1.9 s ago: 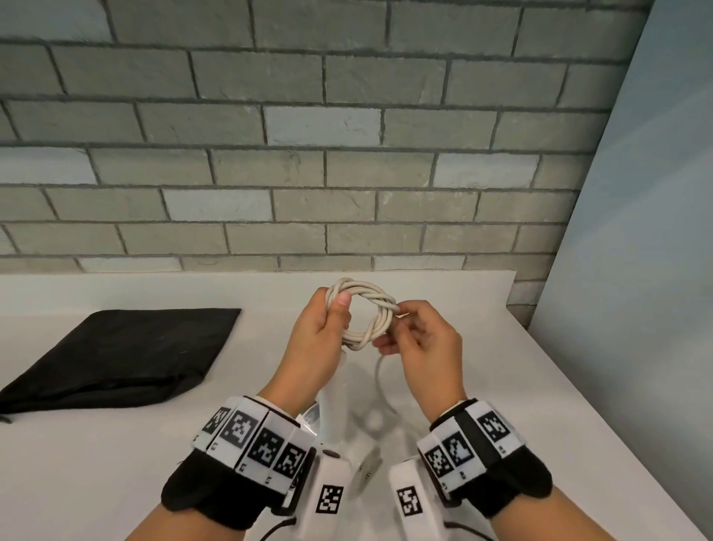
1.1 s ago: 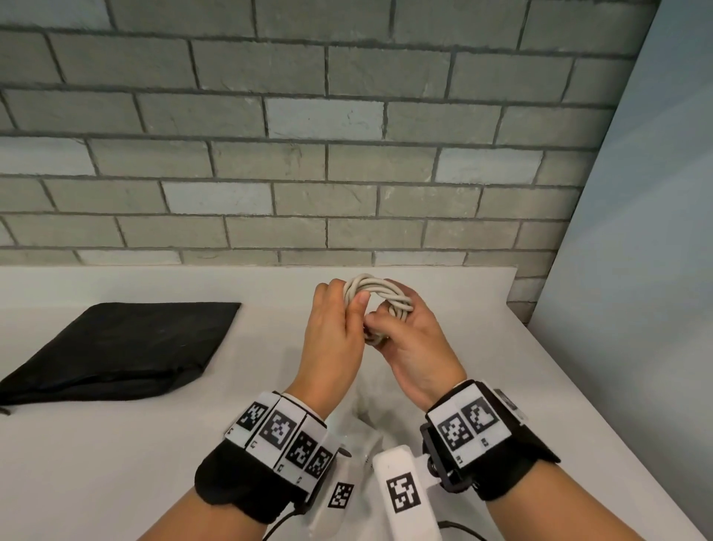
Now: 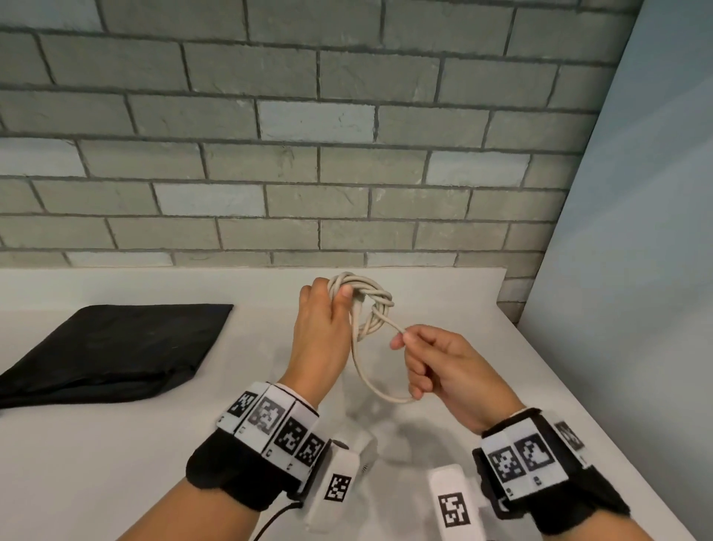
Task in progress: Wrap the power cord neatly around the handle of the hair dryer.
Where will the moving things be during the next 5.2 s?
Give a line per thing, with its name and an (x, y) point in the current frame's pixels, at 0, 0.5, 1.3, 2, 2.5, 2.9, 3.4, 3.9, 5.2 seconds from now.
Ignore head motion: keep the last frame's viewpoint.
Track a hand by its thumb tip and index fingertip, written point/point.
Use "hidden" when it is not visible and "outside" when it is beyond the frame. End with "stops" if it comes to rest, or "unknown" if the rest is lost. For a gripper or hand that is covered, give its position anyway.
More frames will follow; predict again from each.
white hair dryer with power cord: (334, 407) (337, 394) (345, 392) (345, 395) (347, 398) (347, 399) (344, 405) (347, 413) (332, 403)
left hand: (347, 279)/(347, 292) (337, 273)/(345, 294) (363, 287)/(375, 302) (369, 292)/(374, 314) (369, 287)/(379, 309) (365, 283)/(375, 303) (377, 298)/(368, 307) (376, 296)/(374, 301) (355, 288)/(350, 305)
right hand: (402, 333)/(393, 344) (421, 352)/(408, 374) (369, 322)/(373, 331) (381, 302)/(378, 285) (384, 324)/(384, 316) (374, 311)/(376, 311) (396, 315)/(404, 318) (395, 269)/(386, 258) (437, 307)/(433, 319)

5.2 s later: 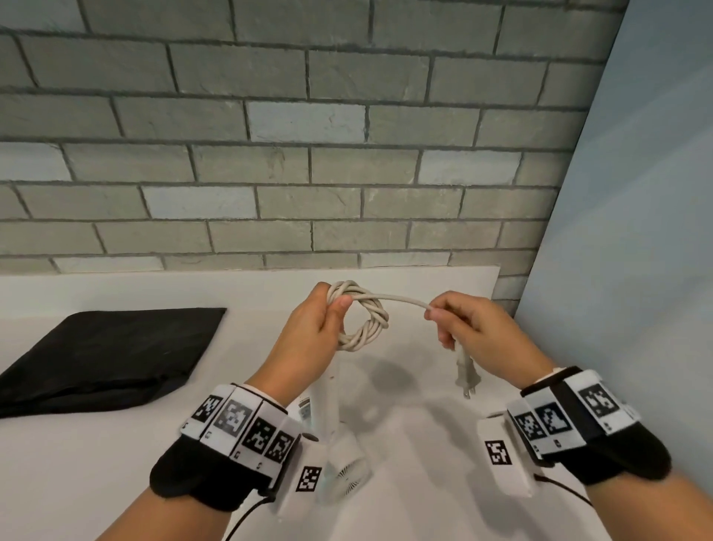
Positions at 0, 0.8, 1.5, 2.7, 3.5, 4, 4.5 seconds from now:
white hair dryer with power cord: (325, 407) (334, 416) (336, 408) (336, 406) (320, 426) (305, 428) (296, 425)
left hand: (347, 290)/(342, 307) (362, 306)/(355, 329) (373, 301)/(375, 317) (326, 294)/(335, 317) (324, 308)/(326, 320) (304, 281)/(307, 313) (283, 299)/(294, 322)
right hand: (430, 307)/(426, 320) (384, 325)/(369, 320) (377, 305)/(359, 300) (364, 363)/(370, 366) (374, 310)/(358, 318) (341, 354)/(340, 324) (305, 444)/(293, 411)

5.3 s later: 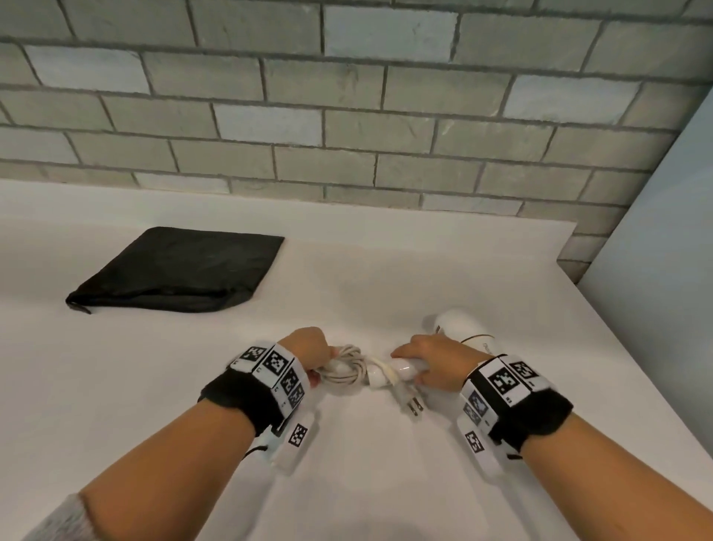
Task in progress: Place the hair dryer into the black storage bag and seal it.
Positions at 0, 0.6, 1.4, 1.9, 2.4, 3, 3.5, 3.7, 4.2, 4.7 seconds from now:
white hair dryer with power cord: (407, 369) (396, 368) (396, 368) (396, 368) (415, 358) (395, 366) (224, 377) (258, 372) (267, 345) (377, 380)
black storage bag: (187, 269) (178, 264) (245, 313) (266, 332) (270, 335) (225, 334) (188, 381) (105, 411) (76, 413) (229, 398)
left hand: (335, 351)/(322, 364) (228, 311)/(219, 303) (261, 371)/(256, 383) (245, 388)/(255, 383) (238, 367)/(253, 349) (196, 336)/(209, 279) (220, 369)/(227, 331) (223, 372)/(230, 300) (225, 377)/(253, 317) (244, 439)/(283, 400)
right hand: (413, 373)/(388, 356) (340, 324)/(329, 318) (368, 296)/(362, 290) (404, 319)/(387, 323) (384, 393)/(352, 344) (381, 381)/(338, 338) (222, 403)/(152, 349) (264, 393)/(213, 342) (262, 333)/(269, 321) (378, 348)/(373, 356)

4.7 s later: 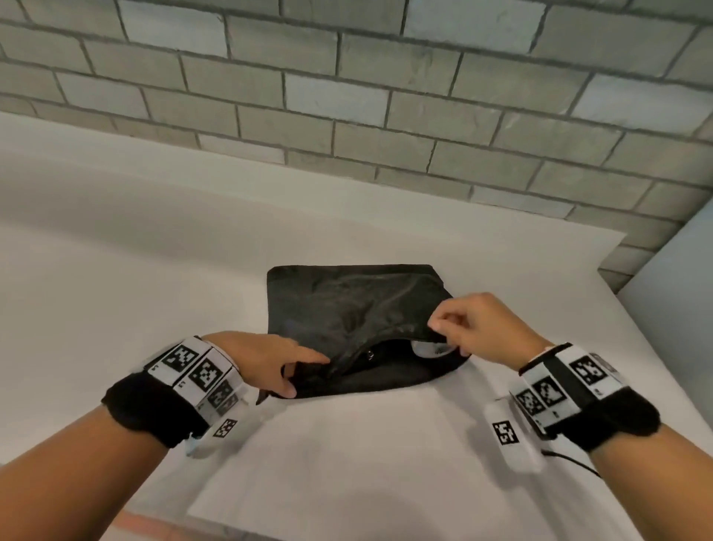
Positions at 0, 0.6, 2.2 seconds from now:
black storage bag: (356, 323) (385, 307) (384, 313)
left hand: (296, 388)/(331, 360) (319, 324)/(319, 309) (276, 356)/(261, 369)
right hand: (431, 322)/(425, 329) (459, 345)/(470, 350) (479, 362)/(479, 363)

